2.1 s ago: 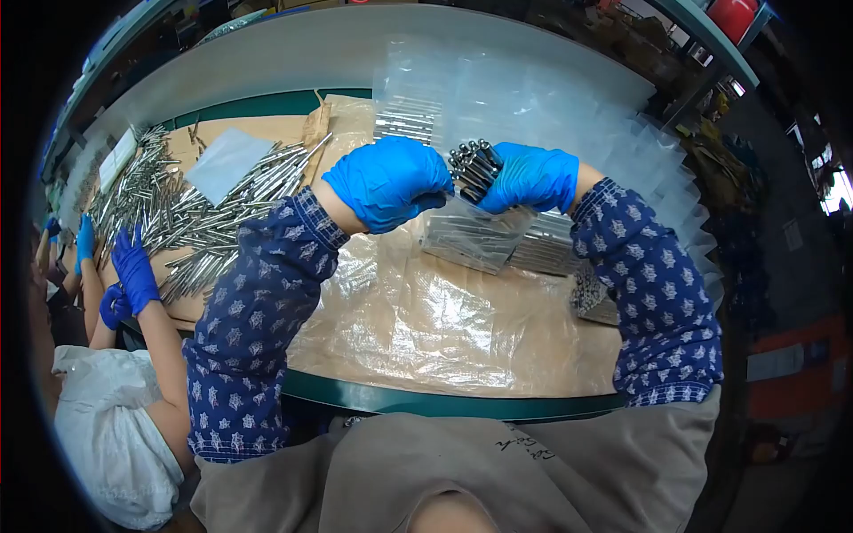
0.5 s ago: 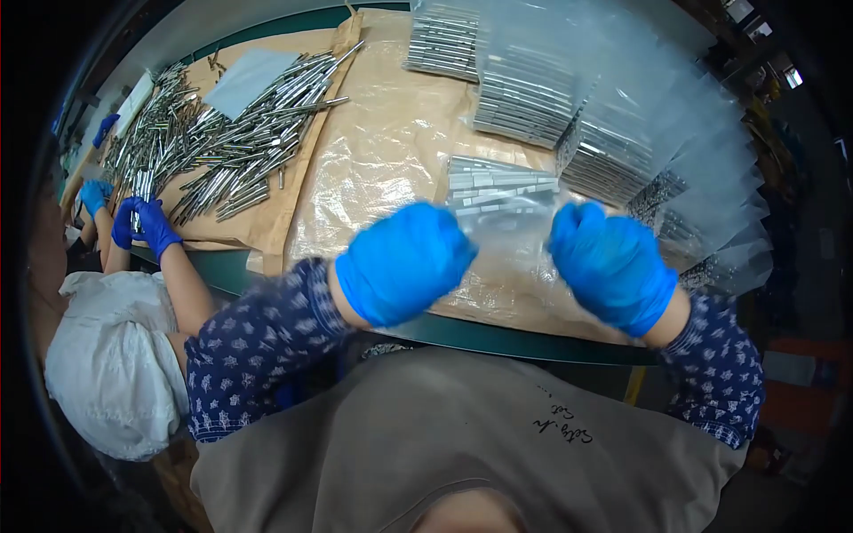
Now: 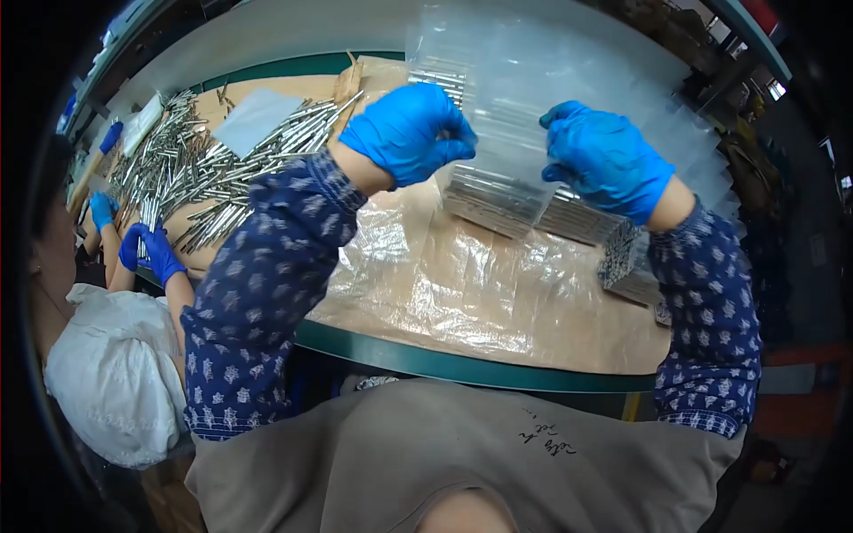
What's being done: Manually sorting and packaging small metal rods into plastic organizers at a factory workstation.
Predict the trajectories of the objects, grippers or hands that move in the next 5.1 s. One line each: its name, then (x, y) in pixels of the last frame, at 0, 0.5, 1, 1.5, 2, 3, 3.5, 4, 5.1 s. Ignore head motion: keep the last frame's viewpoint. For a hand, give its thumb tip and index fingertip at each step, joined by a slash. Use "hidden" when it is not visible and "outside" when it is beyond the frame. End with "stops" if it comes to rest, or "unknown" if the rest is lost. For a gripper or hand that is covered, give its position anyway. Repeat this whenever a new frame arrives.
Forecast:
clear plastic bag: (507, 157) (512, 168) (483, 271) (484, 280) (517, 149) (504, 154) stops
bundle of metal rods: (504, 167) (510, 179) (483, 256) (482, 276) (508, 178) stops
left hand: (468, 155)/(465, 143) (470, 195)/(476, 177) (445, 330)/(445, 324) (446, 339)/(453, 329) (483, 135)/(477, 126) (476, 143)/(479, 127) (429, 268)/(440, 251) (367, 195)/(361, 174) (318, 174)/(345, 172)
right hand: (552, 178)/(560, 165) (558, 200)/(568, 191) (544, 315)/(539, 310) (553, 321)/(549, 312) (566, 164)/(566, 161) (571, 159)/(580, 156) (387, 160)/(378, 145) (349, 161)/(356, 155) (346, 146)/(348, 139)

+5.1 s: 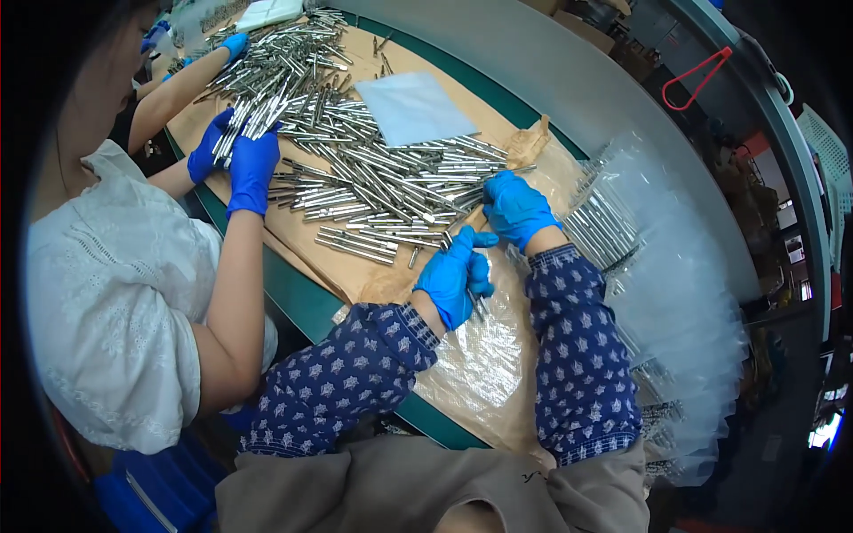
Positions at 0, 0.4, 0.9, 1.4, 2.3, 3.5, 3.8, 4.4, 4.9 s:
bundle of metal rods: (469, 282) (468, 277) (496, 264) (480, 275) (457, 259) (483, 290) (484, 293) (486, 277) (480, 282)
handful of metal rods: hidden hidden hidden hidden (526, 263) (526, 330) (521, 329) (515, 319) (511, 327)
left hand: (464, 225)/(489, 240) (483, 240)/(494, 240) (520, 281)/(521, 250) (497, 255)/(512, 250) (475, 226)/(485, 226) (507, 306)/(514, 294) (512, 307)/(513, 296) (507, 271)/(502, 279) (508, 304)/(510, 281)
right hand: (488, 204)/(492, 197) (482, 205)/(479, 190) (522, 256)/(514, 248) (479, 198)/(470, 165) (518, 270)/(506, 258) (520, 347)/(499, 332) (517, 351)/(490, 334) (511, 342)/(484, 320) (505, 341)/(484, 323)

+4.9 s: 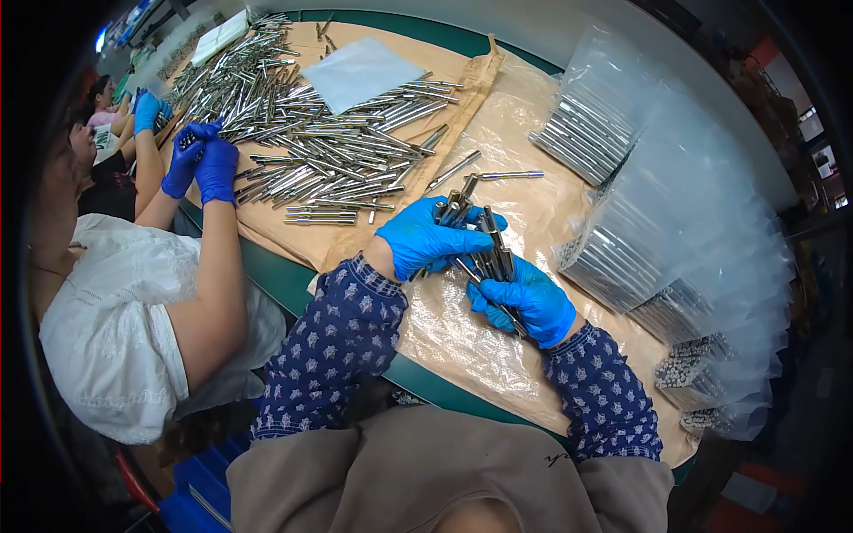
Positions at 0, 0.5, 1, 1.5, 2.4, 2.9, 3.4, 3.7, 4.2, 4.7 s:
bundle of metal rods: (450, 224) (447, 220) (405, 205) (412, 203) (438, 209) (435, 235) (470, 270) (461, 253) (446, 235) (438, 236)
handful of metal rods: (493, 266) (491, 268) (481, 270) (486, 256) (482, 234) (531, 225) (519, 250) hidden hidden hidden
left hand: (483, 241)/(489, 216) (488, 231)/(489, 222) (395, 142)/(403, 166) (451, 193)/(456, 193) (467, 183)/(469, 196) (461, 199)/(460, 204) (488, 241)/(496, 249) (460, 234)/(489, 232) (450, 200)/(460, 189) (435, 187)/(459, 181)
right hand: (486, 284)/(465, 267) (486, 277)/(470, 278) (477, 285)/(455, 269) (486, 266)/(465, 249) (480, 251)/(493, 200) (504, 235)/(504, 211) (493, 244)/(490, 223) (463, 285)/(445, 272) (496, 174)/(493, 141) (451, 230)/(431, 201)

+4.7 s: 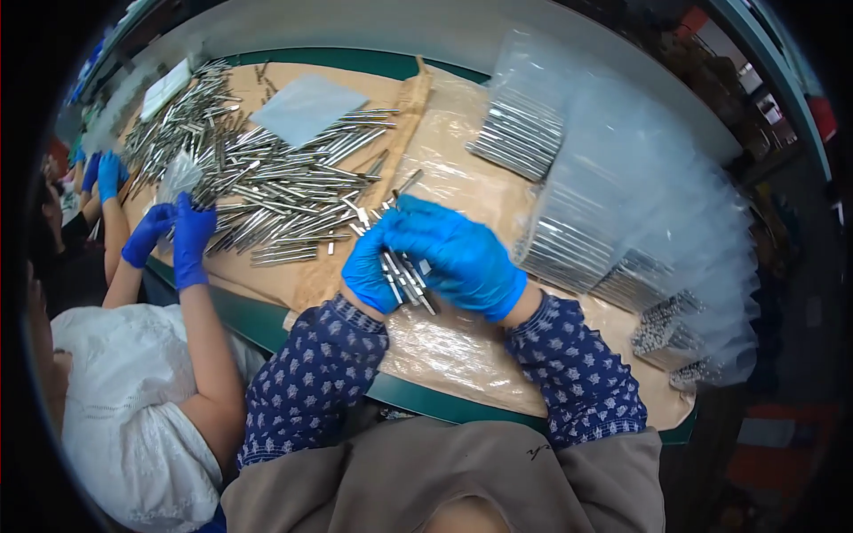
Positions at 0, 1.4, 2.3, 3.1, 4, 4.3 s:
bundle of metal rods: (400, 264) (457, 275) (490, 271) (479, 278) (476, 291) (476, 289)
left hand: (388, 216)/(408, 205) (498, 299)/(475, 212) (517, 283)/(524, 235) (513, 282)/(527, 268) (507, 320)/(515, 271) (508, 310)/(510, 282)
right hand: (411, 256)/(388, 236) (433, 288)/(435, 253) (446, 287)/(448, 256) (455, 295)/(448, 256) (447, 324)/(442, 275) (457, 343)/(444, 292)

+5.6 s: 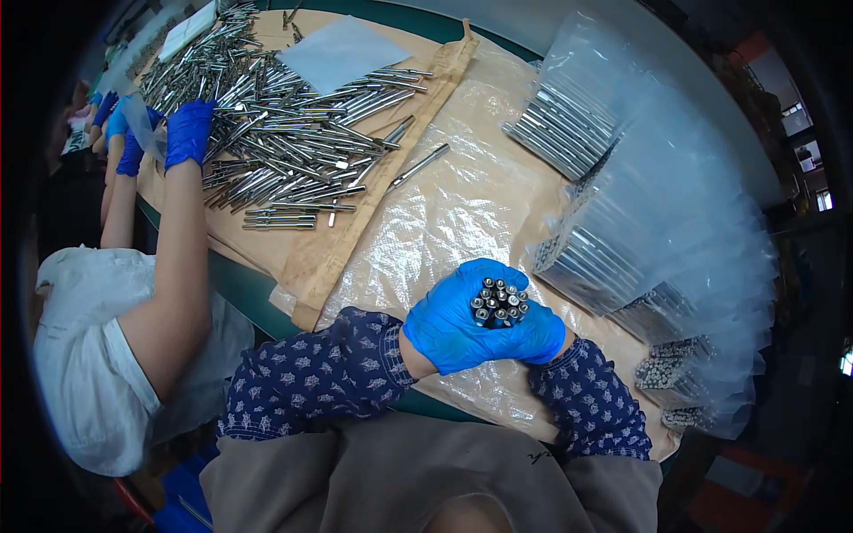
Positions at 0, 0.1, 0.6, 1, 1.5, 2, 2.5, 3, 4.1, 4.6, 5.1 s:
bundle of metal rods: (498, 302) (499, 303) (496, 314) (492, 303) (487, 295) (488, 296) (489, 292) (505, 416) (545, 340) (542, 331) (533, 315)
left hand: (521, 334)/(521, 280) (522, 335)/(522, 282) (528, 320)/(525, 287) (523, 331)/(523, 281) (514, 324)/(521, 278) (516, 326)/(525, 288) (518, 325)/(528, 284) (500, 360)/(531, 356) (521, 364)/(560, 338) (528, 353)/(552, 312) (527, 337)/(547, 321)
right hand: (478, 353)/(452, 299) (478, 352)/(452, 298) (478, 363)/(452, 304) (470, 356)/(448, 290) (463, 352)/(443, 296) (459, 345)/(445, 294) (456, 337)/(445, 285) (481, 409)/(471, 412) (510, 365)/(516, 318) (511, 362)/(517, 312) (531, 331)/(525, 296)

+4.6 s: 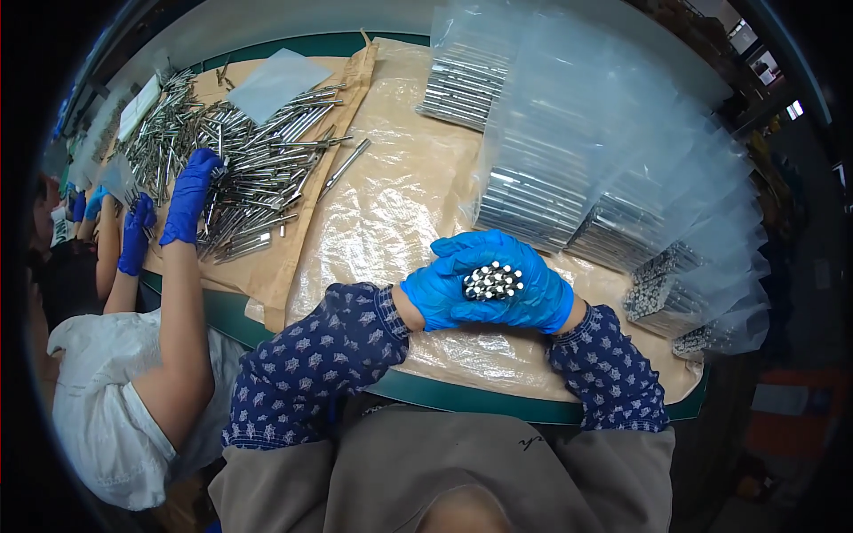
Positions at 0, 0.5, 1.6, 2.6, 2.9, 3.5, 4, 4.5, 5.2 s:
bundle of metal rods: (493, 281) (478, 267) (406, 240) (365, 283) (369, 282) (399, 283) (387, 299) (368, 290) (364, 286)
handful of metal rods: hidden (522, 273) (533, 258) (496, 283) (498, 281) (515, 266) (476, 260) (521, 267) (517, 282)
left hand: (494, 311)/(504, 264) (485, 293)/(500, 272) (411, 213)/(446, 193) (285, 246)/(410, 223) (286, 255)/(409, 227) (304, 252)/(421, 239) (341, 245)/(436, 245) (313, 247)/(401, 222) (304, 246)/(390, 222)
right hand: (461, 316)/(452, 263) (477, 281)/(459, 247) (497, 259)/(486, 234) (493, 269)/(460, 250) (494, 265)/(463, 247) (510, 257)/(478, 236) (453, 260)/(430, 246) (496, 265)/(486, 244) (609, 249)/(494, 234)

